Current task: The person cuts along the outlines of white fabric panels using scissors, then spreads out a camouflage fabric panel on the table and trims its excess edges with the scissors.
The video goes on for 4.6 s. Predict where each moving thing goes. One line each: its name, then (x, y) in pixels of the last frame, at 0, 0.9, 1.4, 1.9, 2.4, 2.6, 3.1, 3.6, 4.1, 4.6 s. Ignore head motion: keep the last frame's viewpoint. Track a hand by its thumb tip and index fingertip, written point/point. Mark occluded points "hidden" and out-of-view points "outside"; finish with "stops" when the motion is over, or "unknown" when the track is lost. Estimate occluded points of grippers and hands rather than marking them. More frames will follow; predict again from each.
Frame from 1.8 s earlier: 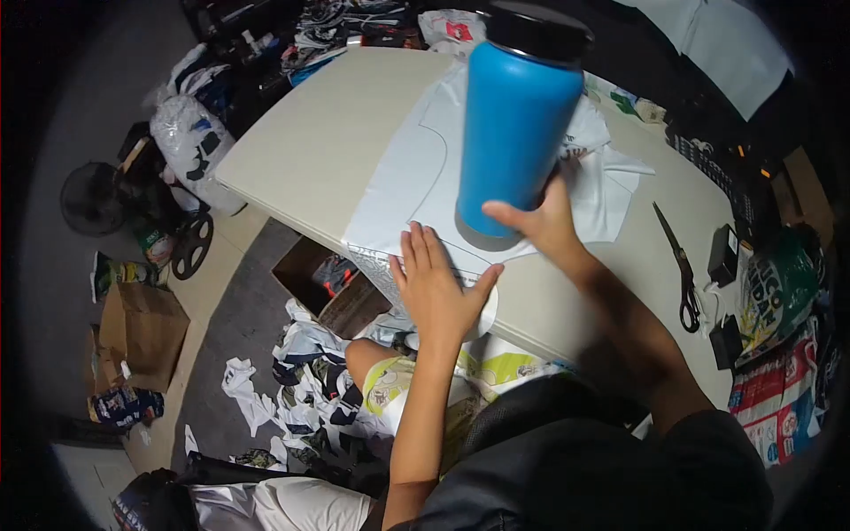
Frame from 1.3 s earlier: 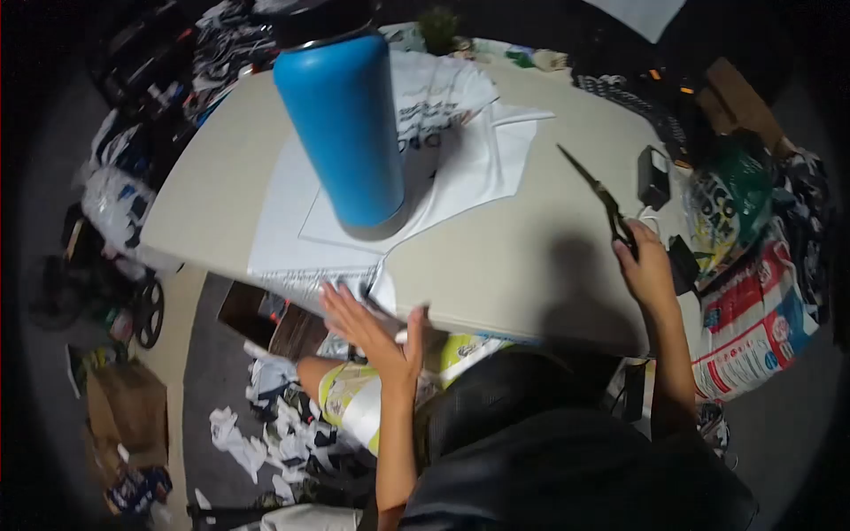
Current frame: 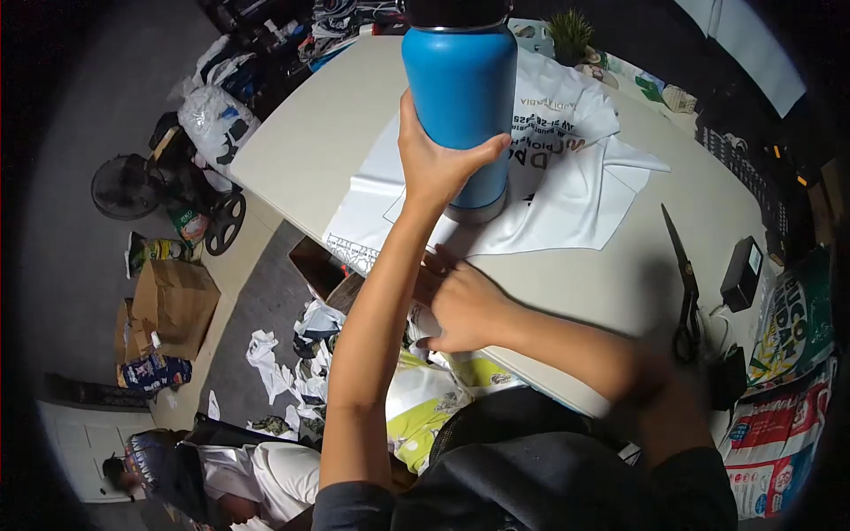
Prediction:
black tailor's scissors: (688, 277) (688, 277) (681, 287) (620, 336) (508, 320) (486, 308) (486, 305) (481, 305) (472, 287) (463, 280)
white and camouflage printed fabric sheet: (518, 186) (430, 182) (421, 192) (421, 192) (417, 191) (412, 186) (408, 190) (399, 194) (390, 193) (382, 197)
white patterned fabric piece: (361, 255) (385, 302) (390, 288) (390, 288) (385, 287) (386, 286) (386, 287) (382, 290) (377, 289) (373, 287)
left hand: (507, 145)/(437, 87) (365, 352)/(366, 352) (360, 296)/(352, 277) (426, 317)/(402, 295) (419, 330)/(413, 326) (423, 334)/(420, 331) (430, 338)/(428, 332) (428, 346)/(426, 344) (425, 360)/(423, 348) (423, 363)/(423, 352)
right hand: (426, 336)/(413, 289) (696, 338)/(707, 322) (685, 344)/(688, 330) (654, 384)/(646, 382) (541, 375)/(537, 359) (514, 355)/(518, 353) (506, 339)/(505, 336) (506, 339)/(502, 339) (496, 325)/(494, 321) (484, 311)/(484, 312)

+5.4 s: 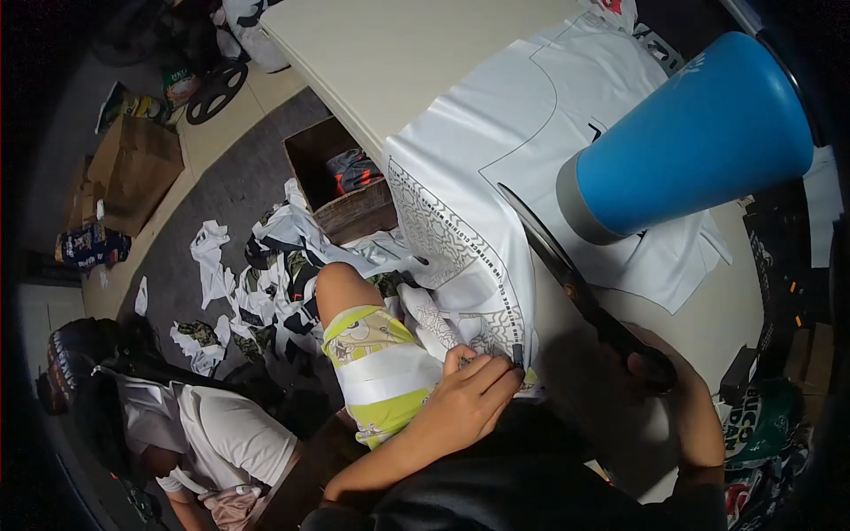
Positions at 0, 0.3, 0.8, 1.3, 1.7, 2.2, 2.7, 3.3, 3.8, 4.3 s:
black tailor's scissors: (579, 292) (576, 283) (566, 266) (564, 269) (549, 232) (514, 196) (504, 181) (591, 373) (589, 367) (596, 406)
white and camouflage printed fabric sheet: (563, 143) (563, 143) (570, 134) (571, 130) (571, 127) (580, 127) (578, 136) stops
white patterned fabric piece: (462, 255) (459, 254) (466, 248) (466, 252) (466, 255) (451, 261) (439, 358) (208, 101) (330, 196) (346, 175)
right hand: (630, 348)/(607, 355) (622, 349)/(599, 350) (635, 317)/(585, 332) (629, 327)/(595, 338) (602, 284)/(602, 301) (560, 231)/(576, 267) (536, 241)/(569, 279) (613, 486)/(614, 441) (642, 422)/(630, 396) (657, 394)/(645, 390)

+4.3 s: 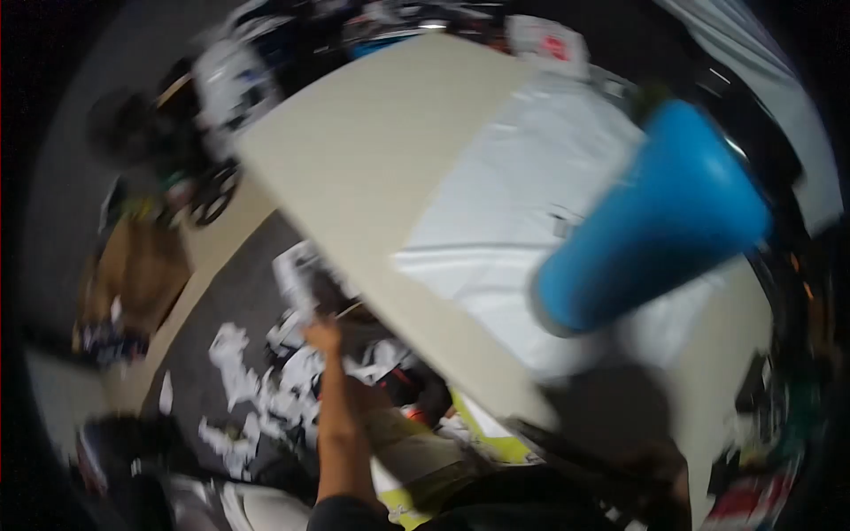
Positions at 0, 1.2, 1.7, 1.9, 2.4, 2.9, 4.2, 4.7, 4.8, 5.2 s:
blue water bottle: (657, 215) hidden (782, 230) (787, 263) (777, 263) stops
black tailor's scissors: (591, 467) (641, 431) stops
white and camouflage printed fabric sheet: (545, 219) (545, 219) (545, 219) (559, 209) (553, 215) (557, 215) (442, 147) (415, 173) (413, 191) (445, 197)

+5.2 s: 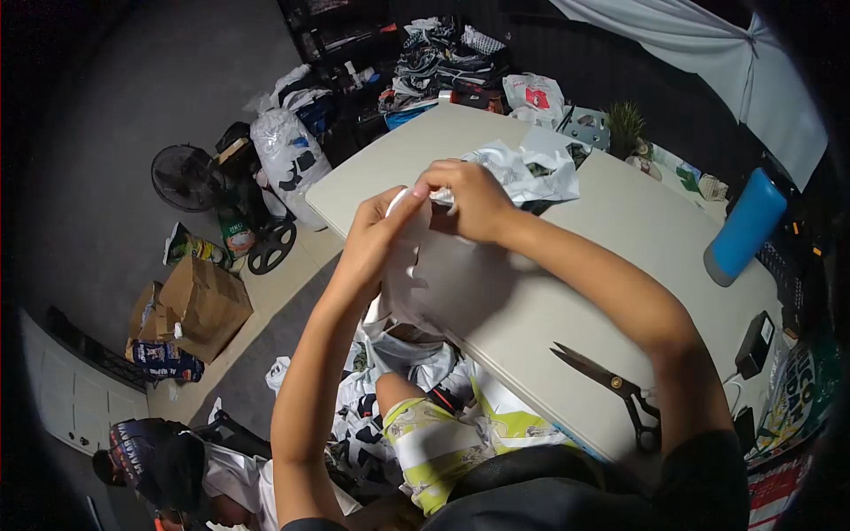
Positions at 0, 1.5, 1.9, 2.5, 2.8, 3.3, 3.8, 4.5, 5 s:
black tailor's scissors: (622, 386) (622, 386) (622, 386) (622, 386) (622, 386) (622, 386) (622, 386) (655, 359) (666, 360)
white and camouflage printed fabric sheet: (458, 232) (471, 284) (490, 282) (465, 111) (462, 173) (504, 219) (496, 242) (540, 225) (510, 233)
left hand: (427, 200)/(426, 218) (266, 263)/(267, 283) (321, 299)/(324, 286) (279, 179)/(278, 161) (415, 187)/(414, 158) (475, 230)/(456, 206) (463, 190)/(444, 184) (562, 258)/(573, 237) (593, 281)/(600, 245)
right hand: (440, 219)/(422, 196) (566, 314)/(553, 301) (608, 220)/(579, 223) (614, 42)/(605, 39) (594, 113)/(579, 95) (562, 226)/(555, 199) (607, 203)/(606, 191) (682, 373)/(680, 348) (678, 392)/(677, 385)

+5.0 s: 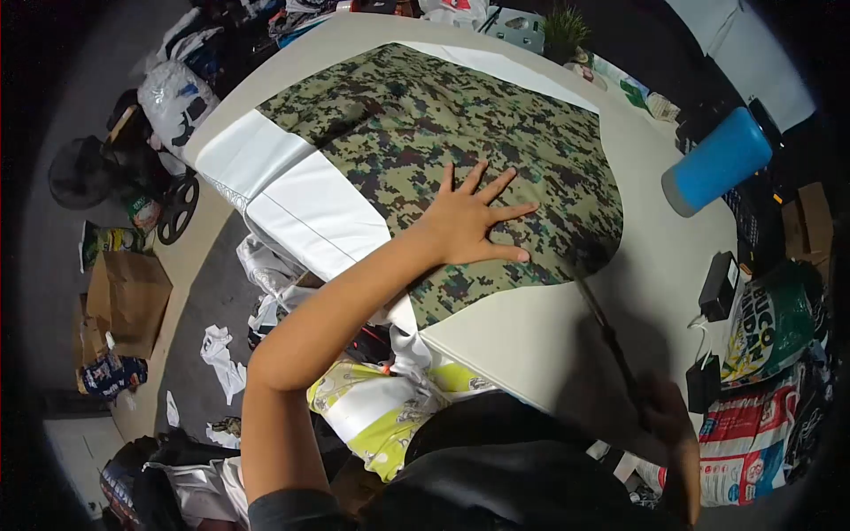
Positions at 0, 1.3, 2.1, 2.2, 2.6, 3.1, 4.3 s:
blue water bottle: (719, 161) (664, 115) (610, 117) stops
black tailor's scissors: (615, 348) (644, 293) (644, 293) (644, 293) (646, 304) (589, 346) (552, 306)
white and camouflage printed fabric sheet: (398, 192) (476, 193) (476, 193) (476, 193) (460, 189) (462, 191) (451, 190)
left hand: (522, 259)/(530, 203) (575, 134)/(555, 110) (518, 315)/(490, 296) (522, 311)/(498, 293) (488, 335)/(489, 313) (513, 358)/(524, 324) (510, 351)/(526, 320)
right hand: (631, 405)/(630, 389) (646, 133)/(655, 119) (659, 350)/(664, 323) (663, 348)/(668, 323) (656, 373)/(654, 357) (613, 409)/(605, 405) (580, 360)/(569, 361)

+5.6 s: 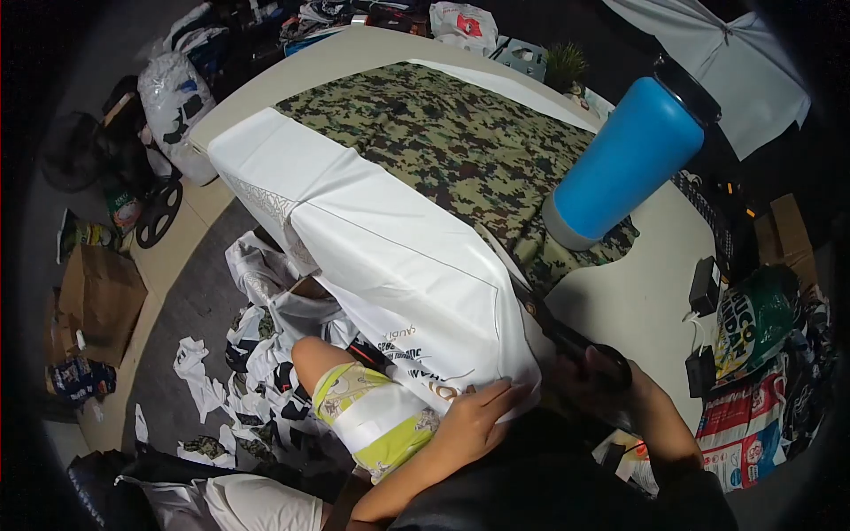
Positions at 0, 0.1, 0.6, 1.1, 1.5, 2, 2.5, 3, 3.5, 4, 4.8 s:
black tailor's scissors: (545, 316) (543, 316) (530, 291) (524, 286) (530, 277) (527, 257) (518, 258) (502, 250) (490, 239) (461, 223) (453, 217)
white and camouflage printed fabric sheet: (425, 199) (423, 199) (411, 196) (402, 196) (404, 196) (414, 192) (409, 194) (410, 194) (405, 195) (392, 192) (381, 185)
right hand: (587, 353)/(569, 368) (586, 352)/(569, 368) (565, 311)/(564, 344) (562, 311)/(554, 342) (573, 312)/(574, 330) (569, 281)/(567, 300) (567, 282)/(560, 304) (548, 269)/(548, 292) (532, 250)/(548, 279) (498, 229)/(515, 262) (490, 218)/(506, 247)

